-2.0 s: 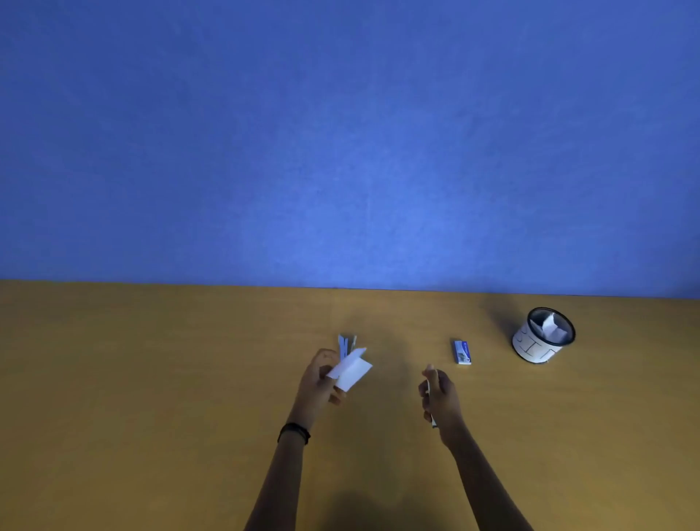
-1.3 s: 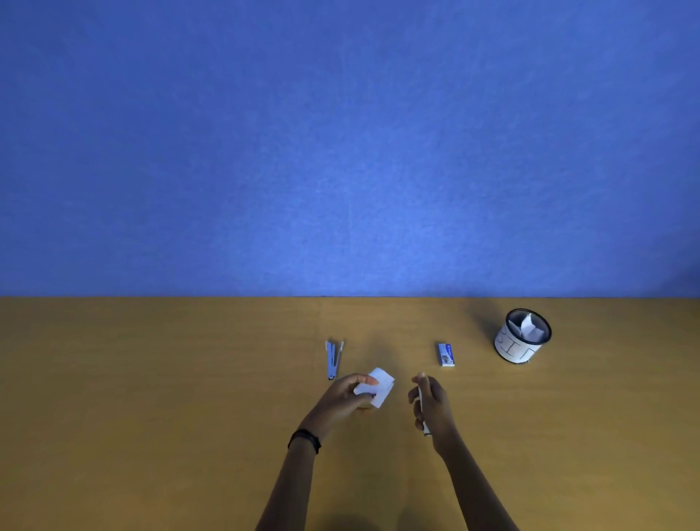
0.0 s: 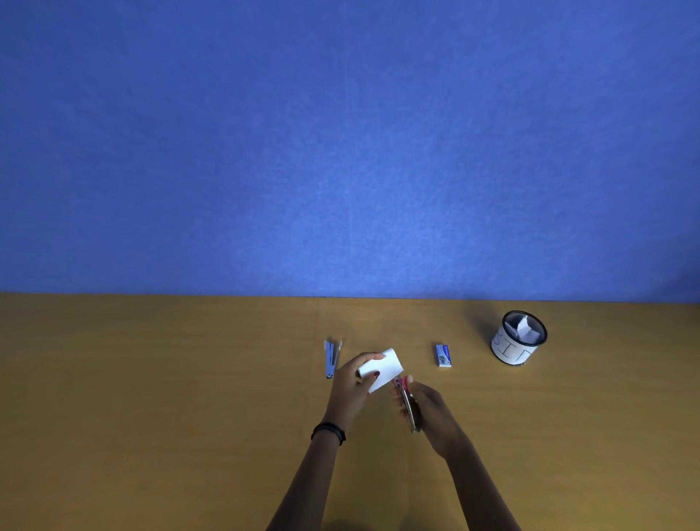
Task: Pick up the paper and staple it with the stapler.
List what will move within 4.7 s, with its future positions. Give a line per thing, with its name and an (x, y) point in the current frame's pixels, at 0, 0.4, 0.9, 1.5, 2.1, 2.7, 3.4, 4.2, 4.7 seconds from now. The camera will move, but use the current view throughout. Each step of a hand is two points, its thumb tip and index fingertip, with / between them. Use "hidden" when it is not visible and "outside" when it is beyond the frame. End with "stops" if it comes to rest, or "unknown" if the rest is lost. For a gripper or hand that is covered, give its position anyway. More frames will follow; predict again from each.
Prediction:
small folded white paper: (382, 369) (379, 369) (377, 367) (382, 370) (387, 368) (390, 376) (390, 374) (366, 358) (340, 356)
metal stapler with pink tip: (409, 404) (410, 415) (414, 413) (403, 404) (401, 403) (400, 400) (399, 399) (383, 388) (382, 379)
left hand: (373, 371)/(384, 358) (371, 370)/(381, 356) (370, 370)/(380, 356) (370, 368)/(382, 357) (375, 371)/(388, 357) (381, 382)/(396, 364) (378, 374)/(388, 354) (350, 357)/(357, 347) (328, 360)/(340, 357)
right hand: (405, 376)/(388, 389) (396, 390)/(395, 389) (389, 391)/(395, 382) (396, 372)/(386, 386) (394, 374)/(383, 387) (395, 373)/(381, 386) (389, 370)/(380, 385) (384, 359)/(369, 373) (376, 366)/(375, 365)

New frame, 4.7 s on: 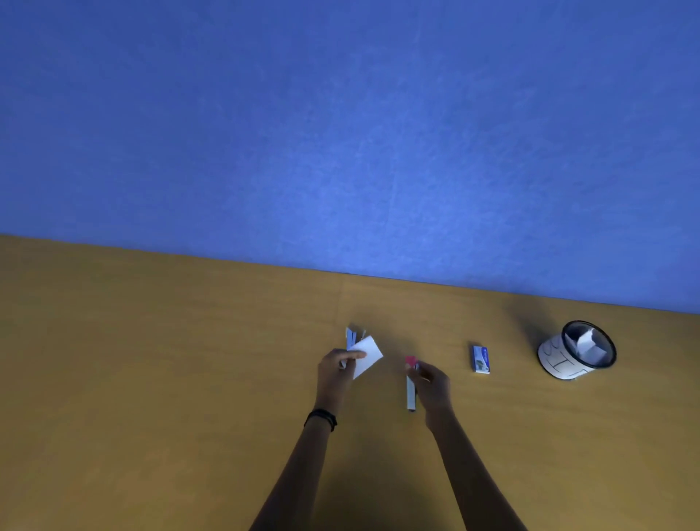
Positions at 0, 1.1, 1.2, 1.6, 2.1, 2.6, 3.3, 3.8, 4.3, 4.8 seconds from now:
small folded white paper: (365, 355) (362, 350) (365, 347) (377, 342) (387, 349) (397, 341) (407, 346) (414, 339) (405, 347) (387, 333)
metal stapler with pink tip: (411, 384) (400, 359) stops
left hand: (351, 358)/(365, 356) (353, 351)/(361, 344) (356, 349)/(365, 341) (373, 341)/(373, 326) (379, 344)/(384, 333) (384, 342)/(388, 335) (392, 344)/(399, 346) (398, 346)/(401, 344) (391, 343)/(400, 355) (384, 324)/(382, 350)
right hand: (405, 368)/(404, 367) (396, 330)/(413, 318) (389, 324)/(395, 319) (384, 347)/(388, 340) (388, 349)/(384, 352) (400, 345)/(402, 343) (411, 353)/(409, 339) (416, 336)/(414, 338) (424, 337)/(407, 331) (394, 346)/(383, 329)

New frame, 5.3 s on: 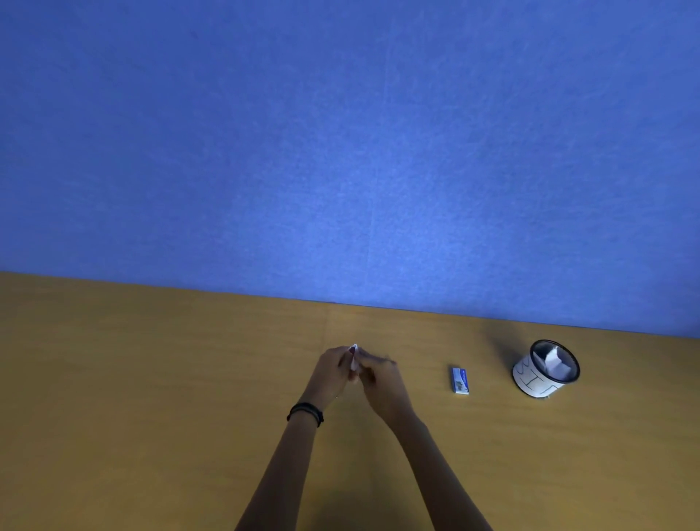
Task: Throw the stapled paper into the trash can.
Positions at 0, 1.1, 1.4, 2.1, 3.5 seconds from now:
small folded white paper: (354, 357) (374, 388) (375, 387) (377, 385) (507, 381)
left hand: (353, 346)/(356, 372) (370, 384)/(370, 400) (373, 390)/(370, 391) (375, 388)/(370, 388) (435, 443)/(429, 399)
right hand: (365, 366)/(358, 375) (374, 389)/(362, 395) (379, 391)/(369, 402) (385, 390)/(370, 391) (511, 384)/(501, 380)

